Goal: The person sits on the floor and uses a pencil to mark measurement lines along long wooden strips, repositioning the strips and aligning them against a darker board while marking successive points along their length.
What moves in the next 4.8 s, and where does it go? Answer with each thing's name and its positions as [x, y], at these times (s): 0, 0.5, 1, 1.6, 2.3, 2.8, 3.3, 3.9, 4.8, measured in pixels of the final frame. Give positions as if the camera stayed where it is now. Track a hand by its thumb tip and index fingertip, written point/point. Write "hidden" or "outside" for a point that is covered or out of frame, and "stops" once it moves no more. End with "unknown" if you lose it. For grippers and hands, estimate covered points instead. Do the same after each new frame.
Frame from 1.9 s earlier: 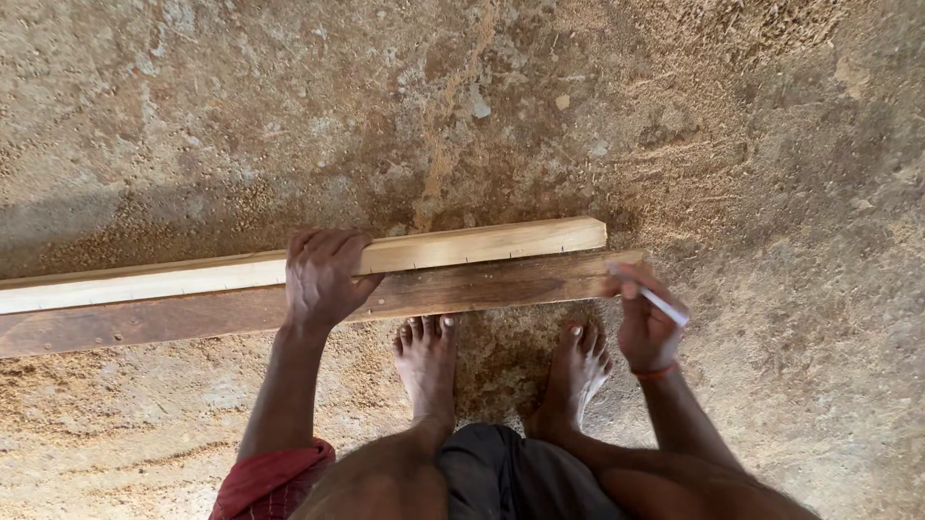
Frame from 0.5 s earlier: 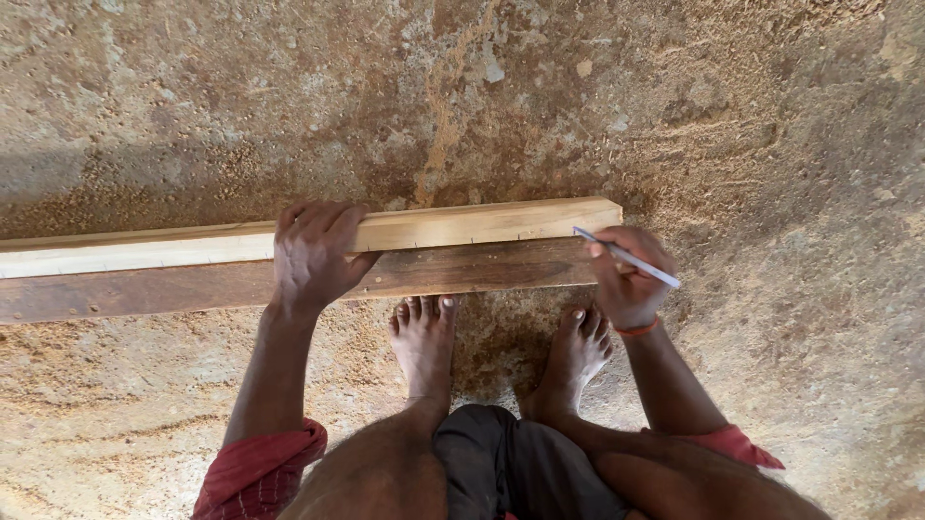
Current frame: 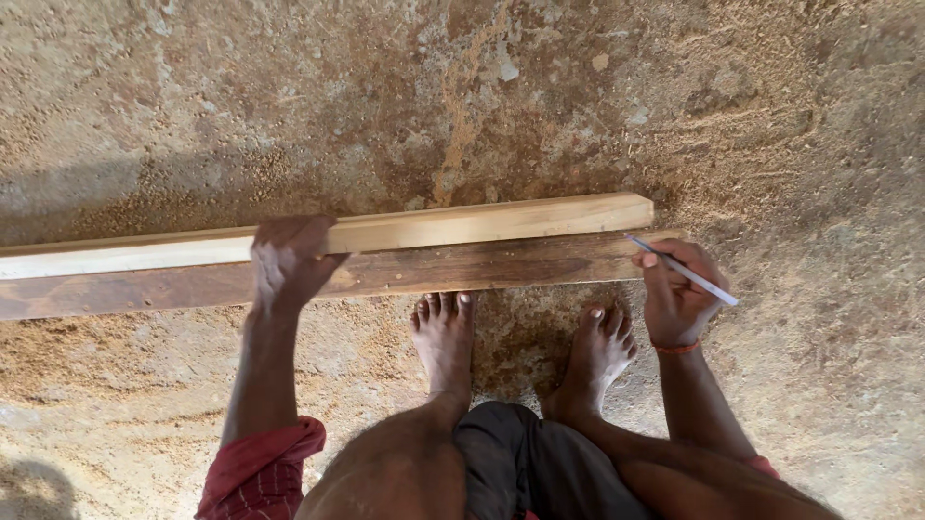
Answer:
pale wooden strip with tick marks: [289, 240] [335, 236] [336, 236] [335, 237] [370, 232] [372, 233] [400, 233] [419, 231] [457, 228]
light purple pen: [682, 270] [627, 263] [623, 256] [668, 267] [627, 257] [621, 253] [605, 321] [629, 292] [633, 264]
left hand: [359, 233]/[338, 227] [445, 231]/[423, 216] [441, 231]/[423, 218] [413, 226]/[394, 207] [458, 210]/[468, 209] [462, 217]/[469, 211] [377, 243]/[363, 213] [387, 236]/[366, 223] [426, 235]/[421, 217]
right hand: [653, 253]/[655, 246] [597, 247]/[599, 238] [597, 242]/[599, 231] [638, 246]/[639, 238] [596, 243]/[598, 232] [595, 240]/[597, 230] [573, 307]/[568, 303] [601, 277]/[599, 272] [604, 246]/[609, 237]

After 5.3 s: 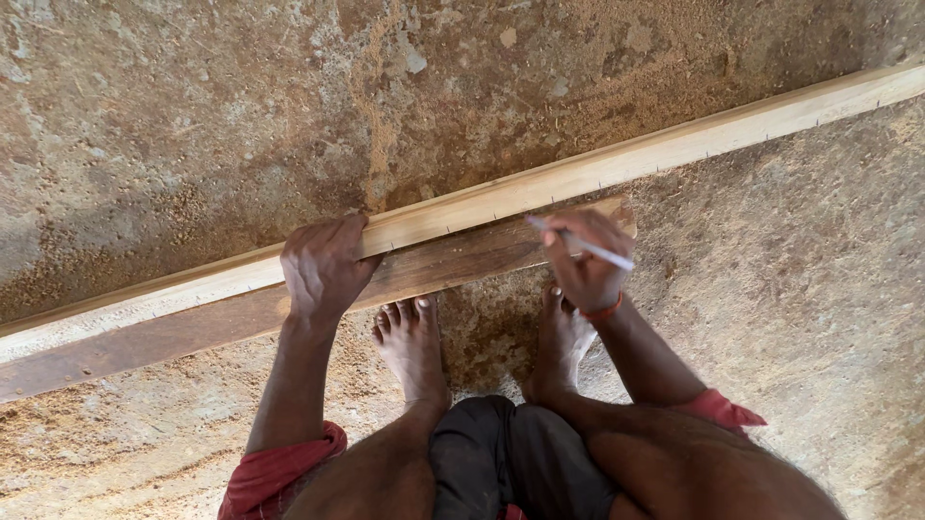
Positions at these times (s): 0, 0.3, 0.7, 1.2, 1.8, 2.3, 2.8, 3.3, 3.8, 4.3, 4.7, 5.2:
pale wooden strip with tick marks: [405, 225] [417, 223] [412, 223] [433, 215] [433, 216] [435, 216] [468, 207] [477, 207] [478, 207] [494, 205] [521, 196] [525, 196]
light purple pen: [582, 243] [522, 308] [547, 281] [566, 240] [562, 235] [593, 245] [586, 240] [582, 234] [586, 232] [579, 263] [614, 243] [590, 241]
left hand: [379, 240]/[363, 221] [388, 244]/[362, 224] [324, 250]/[296, 240] [393, 229]/[370, 220] [387, 237]/[373, 221] [327, 238]/[312, 226] [412, 225]/[400, 231] [416, 227]/[416, 215] [441, 237]/[416, 222] [347, 252]/[326, 227] [403, 223]/[399, 218] [390, 226]/[404, 217]
right hand: [551, 228]/[546, 227] [501, 304]/[493, 297] [522, 277]/[517, 268] [537, 230]/[540, 221] [533, 223]/[534, 213] [565, 233]/[563, 222] [557, 229]/[559, 219] [553, 221]/[554, 213] [556, 220]/[555, 211] [555, 255]/[554, 245] [588, 228]/[586, 220] [562, 229]/[565, 220]

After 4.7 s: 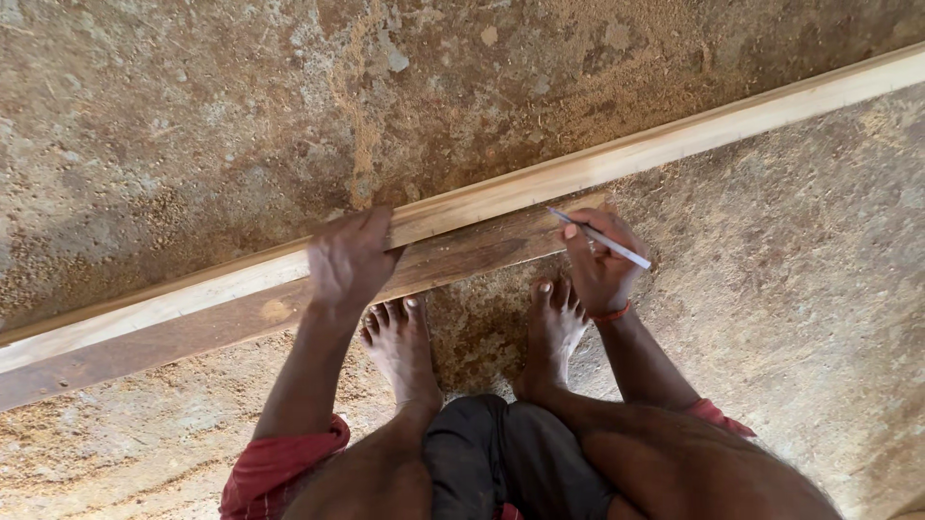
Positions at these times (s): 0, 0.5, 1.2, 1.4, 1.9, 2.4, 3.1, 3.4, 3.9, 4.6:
pale wooden strip with tick marks: [506, 194] [510, 194] [509, 193] [513, 193] [511, 192] [531, 189] [530, 190] [531, 190] [530, 189] [539, 187]
light purple pen: [598, 237] [575, 236] [578, 235] [544, 279] [573, 255] [589, 231] [590, 230] [583, 231] [585, 230] [613, 239]
left hand: [389, 223]/[385, 219] [376, 226]/[390, 217] [401, 230]/[395, 213] [373, 258]/[344, 222] [333, 257]/[301, 245] [376, 226]/[369, 231] [388, 239]/[369, 226] [382, 232]/[369, 222] [386, 237]/[368, 225] [316, 257]/[293, 249]
right hand: [573, 223]/[570, 215] [547, 225]/[550, 216] [546, 221]/[544, 216] [517, 270]/[513, 264] [547, 244]/[544, 235] [563, 218]/[560, 209] [558, 217]/[561, 207] [554, 223]/[555, 213] [558, 220]/[558, 212] [586, 222]/[583, 214]

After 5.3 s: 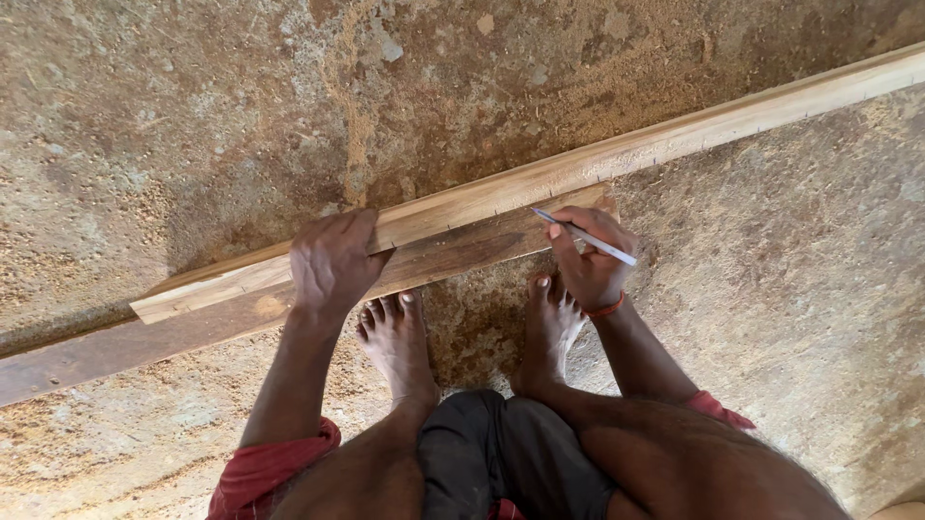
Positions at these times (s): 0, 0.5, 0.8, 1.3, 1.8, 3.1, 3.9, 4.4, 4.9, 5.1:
pale wooden strip with tick marks: [567, 172] [566, 172] [565, 172] [567, 173] [598, 164] [600, 162] [648, 150] stops
light purple pen: [584, 235] [573, 231] [571, 230] [611, 236] [587, 239] [590, 238] [589, 232] [592, 232] [612, 232] [601, 241]
left hand: [379, 220]/[371, 220] [388, 233]/[371, 221] [391, 237]/[372, 219] [329, 243]/[310, 228] [372, 227]/[371, 231] [335, 246]/[309, 242] [417, 227]/[406, 219] [419, 229]/[404, 219] [407, 235]/[396, 216] [387, 238]/[375, 229]
right hand: [556, 222]/[557, 212] [543, 216]/[543, 207] [544, 217]/[543, 208] [583, 219]/[582, 212] [559, 224]/[556, 215] [561, 225]/[558, 217] [559, 217]/[559, 208] [563, 216]/[564, 208] [582, 213]/[579, 207] [573, 223]/[570, 216]

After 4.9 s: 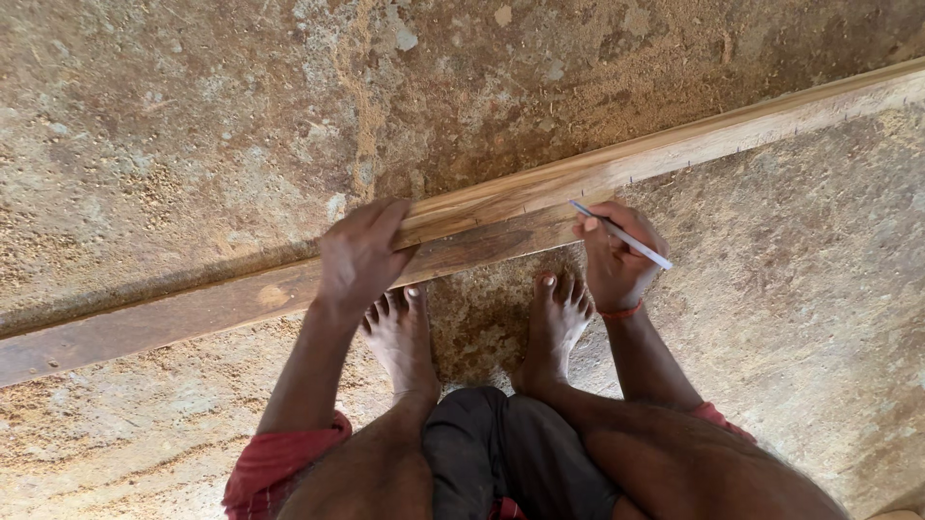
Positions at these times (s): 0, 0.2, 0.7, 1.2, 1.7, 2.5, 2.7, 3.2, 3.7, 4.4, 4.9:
pale wooden strip with tick marks: [658, 153] [656, 156] [672, 145] [678, 142] [677, 144] [752, 125] [756, 123] [751, 115] [777, 70] [547, 26] [518, 16]
light purple pen: [622, 234] [610, 242] [563, 246] [544, 238] [545, 237] [503, 299] [492, 298] [492, 290] [541, 264] [601, 209] [582, 199]
left hand: [412, 229]/[403, 210] [392, 232]/[380, 222] [432, 227]/[417, 205] [436, 225]/[419, 200] [429, 228]/[419, 201] [411, 246]/[401, 213] [408, 243]/[393, 212] [405, 237]/[388, 206] [394, 178]/[377, 160] [182, 138]/[130, 94] [358, 70]/[352, 38]
right hand: [591, 213]/[588, 208] [581, 224]/[579, 217] [535, 235]/[536, 226] [515, 225]/[515, 216] [519, 228]/[516, 218] [477, 303]/[469, 291] [474, 305]/[464, 290] [475, 292]/[462, 281] [520, 255]/[510, 248] [575, 199]/[571, 190] [552, 190]/[550, 181]

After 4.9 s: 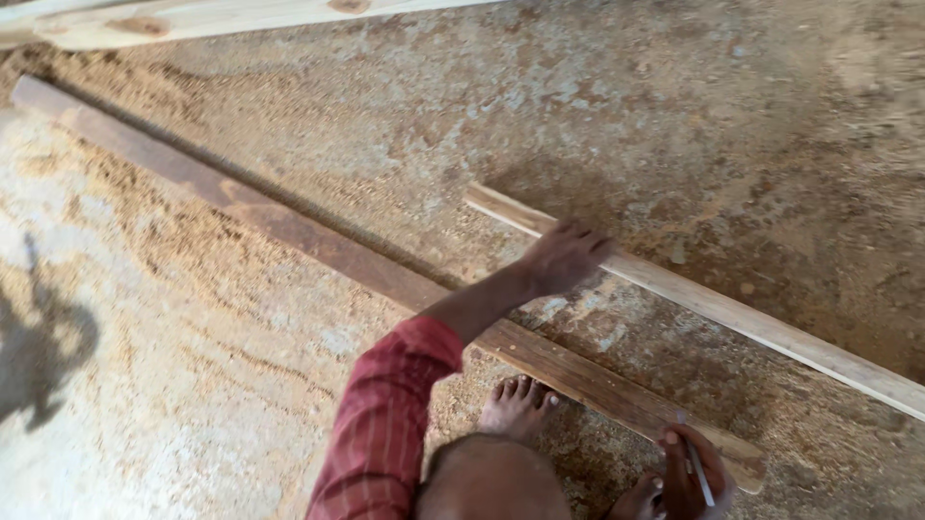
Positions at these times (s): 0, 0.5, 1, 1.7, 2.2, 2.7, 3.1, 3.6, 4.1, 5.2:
pale wooden strip with tick marks: [715, 306] [645, 226] [650, 221] [650, 221] [598, 229] [600, 233] [590, 226] [622, 215] [689, 246] [689, 246]
light purple pen: [697, 465] [718, 461] [706, 461] [711, 254] [665, 241] [662, 248] [654, 248] [637, 277] [708, 435] [752, 370]
pale wooden strip with knots: [267, 14] [267, 14] [267, 14] [267, 14] [379, 2] outside [526, 11] [550, 181] [502, 290] [468, 243]
left hand: [601, 262]/[614, 246] [507, 143]/[524, 151] [454, 230]/[470, 194] [504, 133]/[493, 96] [493, 58]/[482, 6] [487, 22]/[488, 12] [472, 34]/[475, 16] [383, 144]/[396, 124] [529, 298]/[544, 295] [429, 311]/[428, 263]
right hand: [674, 437]/[674, 429] [696, 439]/[695, 438] [690, 439]/[689, 429] [673, 284]/[686, 232] [631, 255]/[656, 234] [627, 257]/[651, 237] [621, 259]/[646, 239] [610, 262]/[625, 249] [666, 433]/[698, 399] [705, 368]/[737, 356]

